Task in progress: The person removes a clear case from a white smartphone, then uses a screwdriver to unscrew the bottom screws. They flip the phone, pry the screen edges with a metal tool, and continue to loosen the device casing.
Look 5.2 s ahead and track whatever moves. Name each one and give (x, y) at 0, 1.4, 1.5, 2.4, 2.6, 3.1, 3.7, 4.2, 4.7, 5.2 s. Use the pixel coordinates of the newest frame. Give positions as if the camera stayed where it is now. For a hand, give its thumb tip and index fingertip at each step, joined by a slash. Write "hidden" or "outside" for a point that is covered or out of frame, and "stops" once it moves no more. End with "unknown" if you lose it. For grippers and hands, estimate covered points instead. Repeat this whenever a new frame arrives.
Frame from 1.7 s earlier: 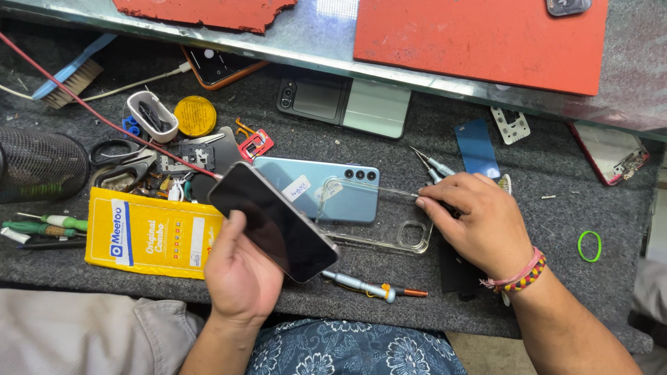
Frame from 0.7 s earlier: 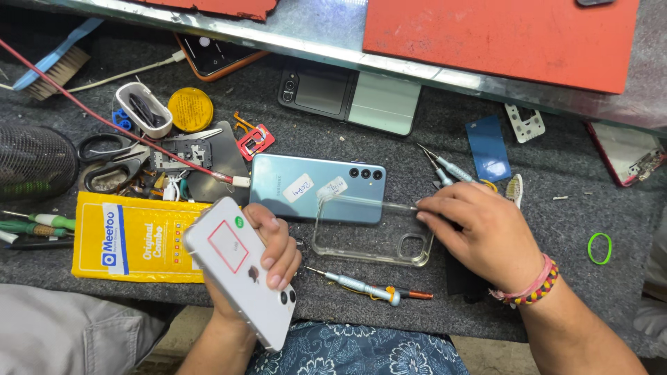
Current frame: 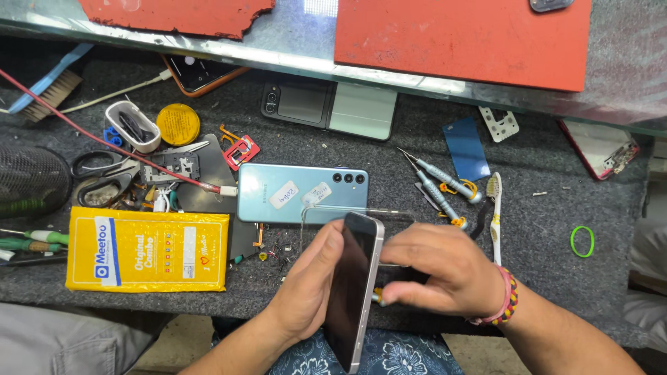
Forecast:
white iPhone: (354, 290) (343, 290) (345, 292) (360, 299) (361, 302) (366, 296) (410, 245) (407, 265) (458, 151) (457, 142)
left hand: (333, 237)/(362, 225) (351, 234)/(394, 240) (351, 237)/(395, 241) (365, 253)/(391, 237) (372, 259)/(394, 236) (377, 258)/(395, 237) (393, 280)/(410, 239) (382, 268)/(405, 243) (377, 251)/(393, 227) (361, 253)/(377, 233)
right hand: (386, 299)/(383, 259) (366, 274)/(383, 196) (365, 278)/(377, 203) (381, 273)/(374, 224) (381, 274)/(374, 226) (397, 271)/(393, 234) (422, 237)/(419, 194) (423, 256)/(413, 211) (501, 144)/(494, 126) (503, 138)/(494, 124)

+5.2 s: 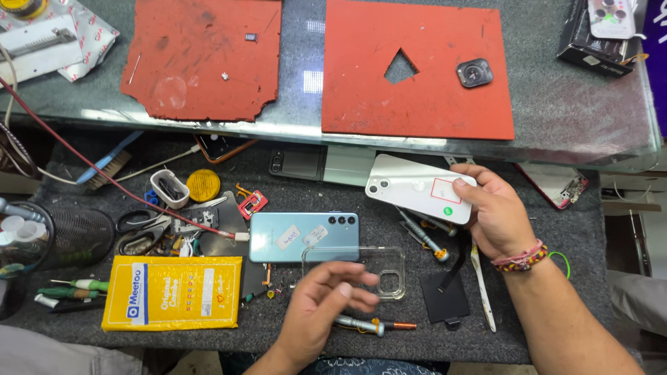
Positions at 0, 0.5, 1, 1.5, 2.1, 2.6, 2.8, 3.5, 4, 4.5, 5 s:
white iPhone: (420, 190) (359, 271) (357, 270) (369, 234) (345, 168) (349, 170) (349, 170) (349, 170) (363, 193) (375, 211) (378, 225)
clear phone case: (356, 267) (360, 278) (357, 277) (371, 239) (346, 171) (349, 173) (349, 173) (349, 173) (362, 197) (369, 213) (370, 201)
light blue Samsung phone with stickers: (304, 236) (304, 236) (304, 236) (304, 236) (304, 236) (304, 236) (304, 236) (306, 239) (306, 239) (298, 247) (289, 248)
left hand: (343, 287)/(357, 269) (302, 272)/(307, 263) (298, 269)/(303, 262) (297, 272)/(295, 258) (297, 276)/(298, 267) (299, 278)/(301, 271) (310, 281)/(309, 268) (339, 270)/(337, 221) (335, 265)/(331, 225) (332, 259)/(327, 217) (328, 248)/(318, 207)
right hand: (457, 184)/(450, 173) (382, 269)/(384, 249) (375, 301)/(358, 253) (385, 271)/(375, 223) (352, 199)/(360, 163) (456, 199)/(459, 195) (441, 213)/(444, 203) (391, 224)/(405, 179) (383, 228)/(390, 172) (395, 246)/(399, 190) (401, 235)/(413, 227)

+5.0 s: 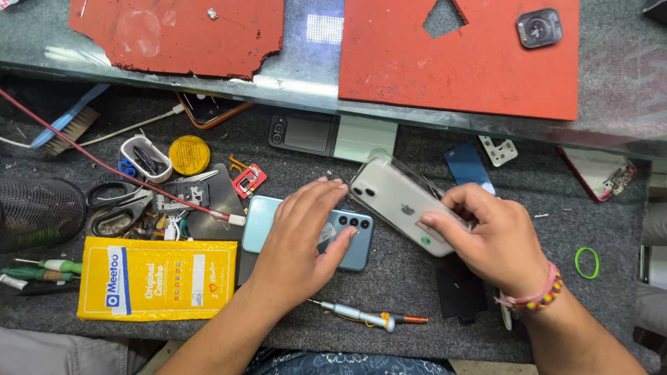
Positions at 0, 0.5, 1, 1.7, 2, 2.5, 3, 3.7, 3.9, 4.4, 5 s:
white iPhone: (406, 207) (392, 243) (388, 242) (392, 244) (394, 248) (395, 249) (394, 263) (395, 281) (395, 285) (386, 282) (389, 282)
clear phone case: (412, 185) (384, 188) stops
light blue Samsung phone with stickers: (307, 233) (301, 216) stops
left hand: (352, 235)/(344, 188) (354, 261)/(352, 229) (369, 276)/(372, 248) (367, 276)/(372, 251) (370, 284)/(368, 253) (366, 278)/(367, 246) (358, 274)/(363, 236) (364, 286)/(371, 244) stops
right hand: (432, 220)/(446, 211) (412, 264)/(416, 220) (393, 273)/(392, 250) (399, 275)/(391, 258) (396, 275)/(412, 262) (402, 273)/(430, 251) (425, 260)/(448, 252) (419, 244)/(425, 242) (409, 248)/(410, 246) (393, 268)/(385, 243) (395, 278)/(394, 236)

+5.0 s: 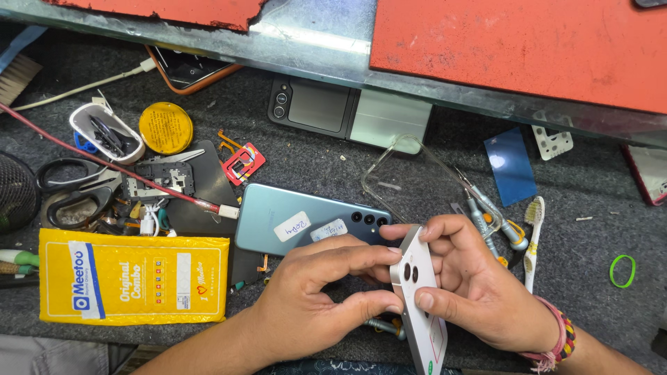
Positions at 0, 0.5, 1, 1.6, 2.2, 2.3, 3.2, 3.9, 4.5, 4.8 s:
white iPhone: (420, 304) (431, 314) (431, 316) (437, 326) (443, 321) (442, 321) (435, 297) (420, 297) (404, 313) (400, 317)
left hand: (391, 307)/(396, 260) (387, 316)/(396, 263) (389, 322)/(395, 266) (390, 332)/(388, 334) (381, 317)/(397, 332) (380, 317)/(396, 334) (406, 343)/(390, 296) (405, 338)/(378, 332) (384, 289)/(408, 325) (382, 285)/(414, 331)
right hand: (422, 293)/(420, 240) (437, 302)/(439, 250) (436, 304)/(434, 251) (435, 315)/(415, 264) (436, 308)/(428, 259) (437, 309)/(431, 259) (449, 285)/(464, 210) (435, 295)/(449, 247) (438, 288)/(437, 242) (427, 301)/(470, 262)

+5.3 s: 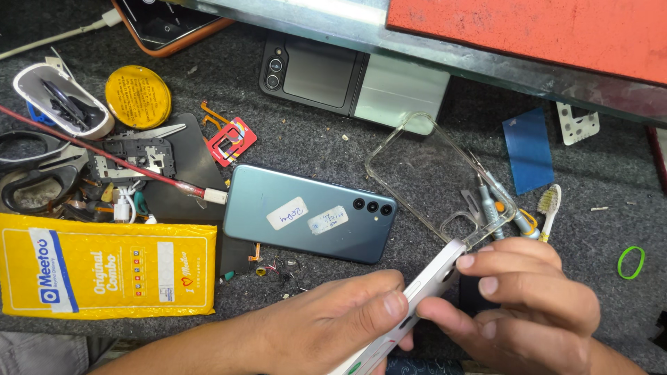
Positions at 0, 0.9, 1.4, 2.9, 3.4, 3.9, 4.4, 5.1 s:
white iPhone: (402, 312) (402, 308) (391, 309) (394, 305) (375, 260) (375, 246) (361, 275) (355, 256)
left hand: (396, 297)/(402, 338) (404, 308)/(383, 330) (384, 288)/(401, 329) (394, 298)/(391, 333) (352, 224)/(406, 271) (353, 220)/(382, 224) outside/(418, 247) outside/(403, 220)
right hand: (421, 307)/(503, 319) (415, 307)/(454, 334) (407, 320)/(440, 277) (404, 299)/(415, 300) (387, 339)/(404, 292) (387, 341)/(400, 332) (431, 334)/(472, 345) (441, 341)/(460, 316)

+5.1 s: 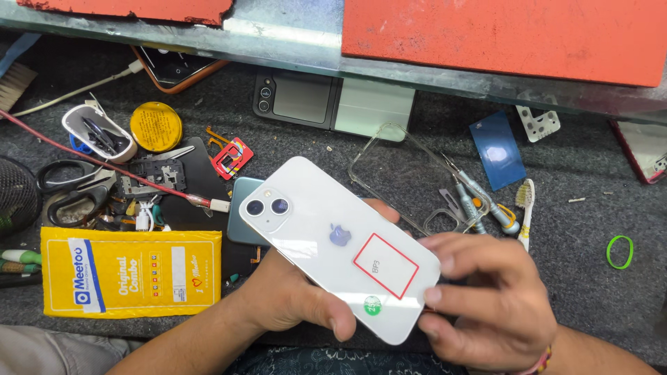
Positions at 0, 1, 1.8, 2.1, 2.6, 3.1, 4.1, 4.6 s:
white iPhone: (340, 249) (340, 249) (336, 244) (337, 244) (342, 236) (348, 230) (278, 208) (278, 208)
left hand: (343, 336)/(384, 220) (359, 343)/(384, 221) (358, 331)/(383, 215) (357, 325)/(384, 214) (349, 284)/(380, 211) (329, 248)/(375, 205) (267, 234)/(284, 152) (268, 224)/(287, 157)
right hand: (421, 324)/(433, 298) (426, 315)/(430, 298) (419, 308)/(425, 287) (419, 302)/(425, 286) (429, 281)/(423, 273) (420, 276)/(411, 252) (523, 188)/(526, 177) (494, 200)/(498, 180)

